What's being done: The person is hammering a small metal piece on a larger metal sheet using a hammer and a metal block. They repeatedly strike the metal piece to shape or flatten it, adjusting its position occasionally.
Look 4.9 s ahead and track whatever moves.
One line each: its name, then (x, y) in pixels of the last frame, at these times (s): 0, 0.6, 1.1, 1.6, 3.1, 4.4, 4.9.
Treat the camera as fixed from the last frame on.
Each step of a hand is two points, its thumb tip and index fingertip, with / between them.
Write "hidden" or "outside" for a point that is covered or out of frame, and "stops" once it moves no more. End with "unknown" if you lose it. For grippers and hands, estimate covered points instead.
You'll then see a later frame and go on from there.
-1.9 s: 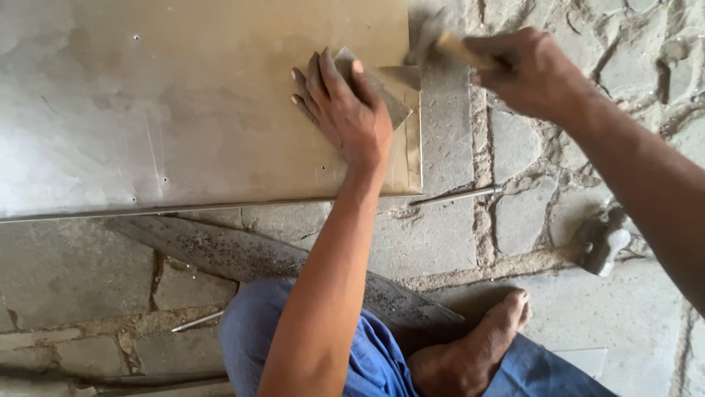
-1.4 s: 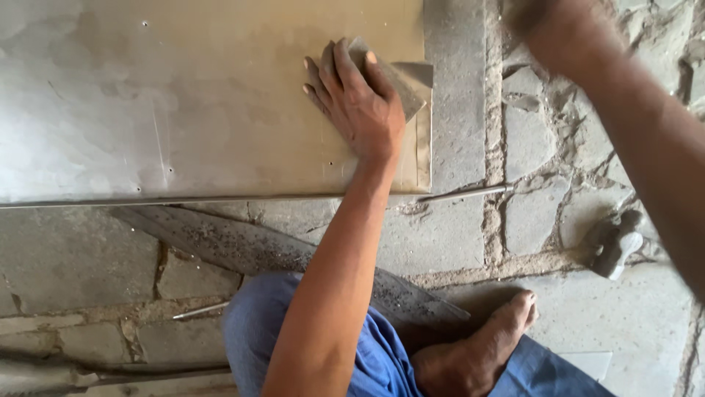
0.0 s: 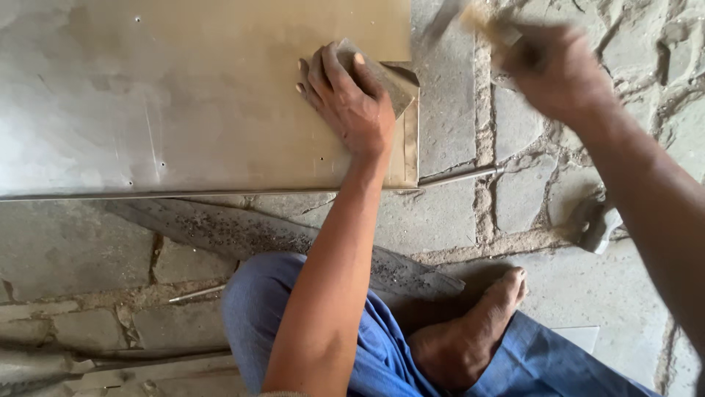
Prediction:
ball-peen hammer with wooden handle: (507, 42) (535, 75) (511, 48) (497, 111) (465, 118) (487, 144) (511, 138)
rectangular metal block: (377, 81) (376, 103) (376, 110) (378, 111) (368, 97) (368, 102) (372, 106)
left hand: (359, 63)/(333, 46) (364, 81)/(340, 66) (363, 84)/(342, 70) (366, 86)/(342, 71) (362, 80)/(339, 66) stops
right hand: (508, 62)/(506, 54) (499, 64)/(494, 55) (475, 59)/(468, 26) (459, 88)/(453, 57) (471, 98)/(460, 78) (476, 118)/(466, 90) (491, 133)/(497, 95)

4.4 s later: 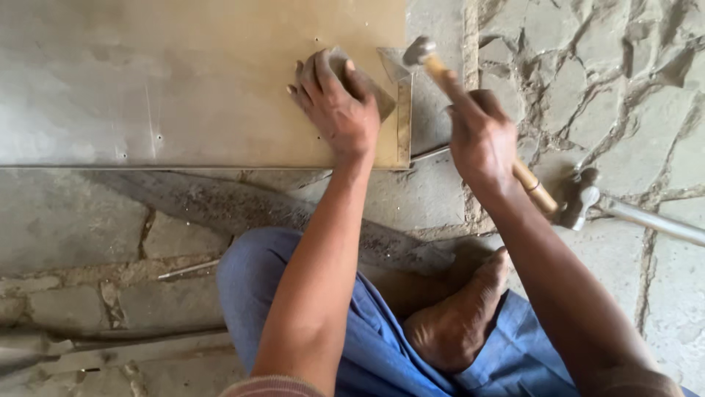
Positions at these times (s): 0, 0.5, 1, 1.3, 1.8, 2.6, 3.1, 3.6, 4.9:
ball-peen hammer with wooden handle: (474, 124) (495, 119) (526, 179) (505, 197) (519, 354) stops
rectangular metal block: (359, 86) (361, 87) (366, 95) (364, 92) (376, 179) stops
left hand: (352, 62)/(327, 48) (350, 65)/(326, 48) (361, 70)/(338, 52) (398, 100)/(357, 71) (256, 246)/(243, 225) outside (305, 335)/(292, 328) (279, 318)/(270, 312) outside
right hand: (461, 104)/(453, 76) (475, 119)/(481, 82) (458, 115)/(480, 85) (453, 143)/(465, 114) (395, 276)/(402, 236) unknown

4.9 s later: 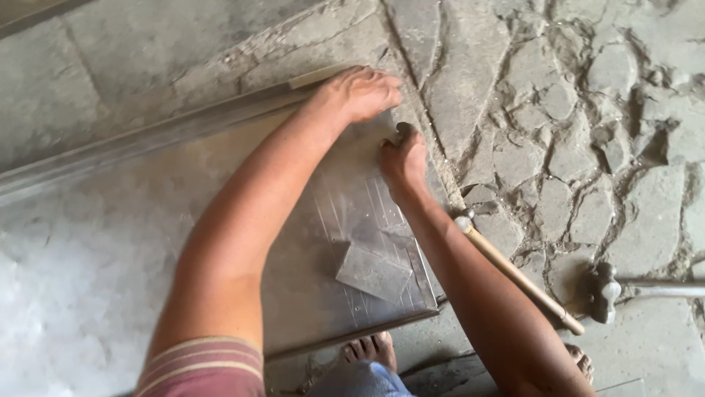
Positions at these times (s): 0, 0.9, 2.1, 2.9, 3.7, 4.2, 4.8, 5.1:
ball-peen hammer with wooden handle: (512, 270) (512, 270) (512, 270) (488, 256) (432, 219) (465, 181) (408, 176) (405, 158)
rectangular metal block: (373, 272) (373, 272) (373, 272) (373, 272) (325, 122) (334, 111) (337, 121) (339, 127)
left hand: (375, 104)/(381, 108) (409, 181)/(411, 182) (381, 112)/(380, 117) (352, 224)/(370, 211) (347, 124)/(296, 105) (346, 111)/(310, 106) (343, 113)/(316, 122) (343, 122)/(317, 131)
right hand: (387, 145)/(398, 127) (366, 132)/(370, 131) (373, 145)/(381, 140) (437, 226)/(453, 209) (427, 211)/(436, 179) (460, 181)/(469, 162) (439, 158)/(429, 152) (420, 138)/(413, 129)

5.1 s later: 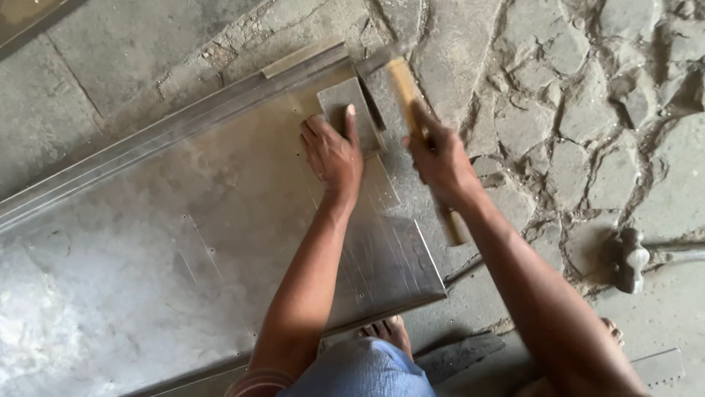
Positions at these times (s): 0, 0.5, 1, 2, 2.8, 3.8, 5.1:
ball-peen hammer with wooden handle: (424, 143) (480, 154) (490, 139) (451, 168) (403, 129) (445, 158) (403, 127)
rectangular metal block: (348, 116) (344, 123) (346, 117) (338, 120) (329, 122) (328, 132) (325, 134)
left hand: (352, 109)/(326, 123) (347, 111)/(323, 89) (345, 111)/(330, 85) (338, 112)/(320, 88) (335, 115)/(317, 92) (329, 103)/(318, 102) (328, 113)/(319, 109)
right hand: (440, 119)/(432, 108) (468, 157)/(496, 119) (460, 133)/(481, 110) (427, 183)/(459, 146) (402, 141)/(410, 92) (440, 174)/(446, 141) (398, 142)/(398, 111)

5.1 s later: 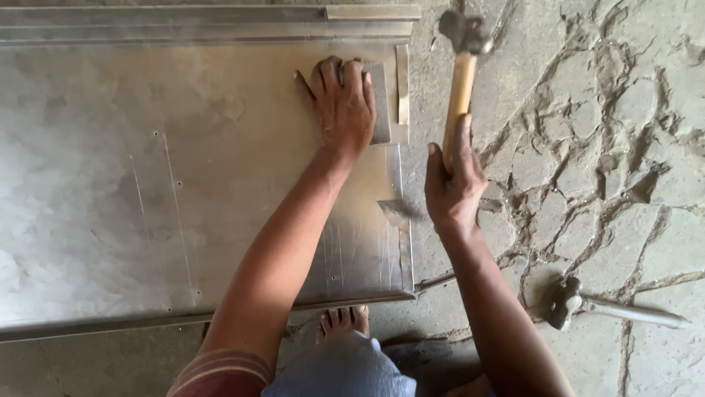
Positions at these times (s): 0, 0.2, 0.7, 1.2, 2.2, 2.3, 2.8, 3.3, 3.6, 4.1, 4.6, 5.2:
ball-peen hammer with wooden handle: (455, 132) (455, 127) (447, 161) (457, 181) (470, 149) (455, 152) (469, 126) (467, 110) (457, 116) (448, 119) (451, 127) (443, 154)
right hand: (435, 144)/(457, 115) (440, 146)/(463, 115) (444, 175)/(458, 143) (445, 194)/(457, 166) (446, 167)/(472, 142) (440, 168)/(458, 138) (444, 148)/(462, 119) (458, 128)/(467, 94) (450, 134)/(460, 96) (439, 134)/(447, 98) (447, 136)/(452, 103) (439, 168)/(444, 138)

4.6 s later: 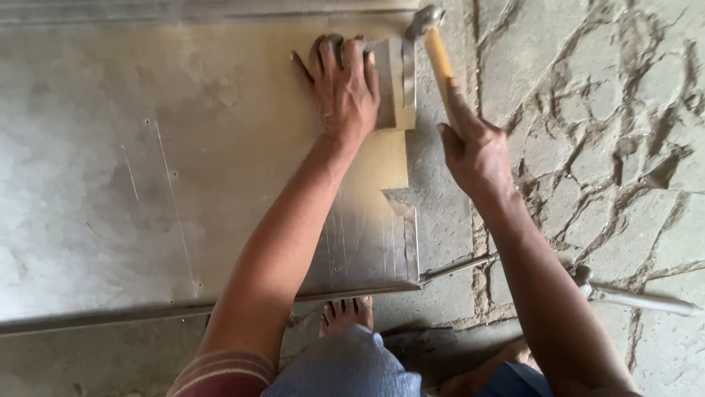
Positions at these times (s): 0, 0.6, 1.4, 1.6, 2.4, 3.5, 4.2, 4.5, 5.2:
ball-peen hammer with wooden handle: (455, 105) (446, 135) (447, 161) (444, 157) (507, 170) stops
rectangular metal block: (373, 85) (371, 82) (363, 77) (368, 74) (234, 119) (208, 150) stops
left hand: (367, 57)/(358, 47) (369, 55)/(357, 43) (367, 51)/(354, 37) (376, 52)/(356, 30) (261, 127)/(219, 86) (415, 340)/(414, 333) (411, 319)/(402, 317) (411, 315)/(401, 312) (356, 224)/(343, 202)
right hand: (451, 115)/(457, 78) (442, 150)/(449, 118) (442, 177)/(451, 143) (435, 177)/(443, 142) (452, 168)/(467, 144) (427, 127)/(409, 118) (433, 130)/(406, 118) (425, 121)/(399, 120) (510, 171)/(533, 158)

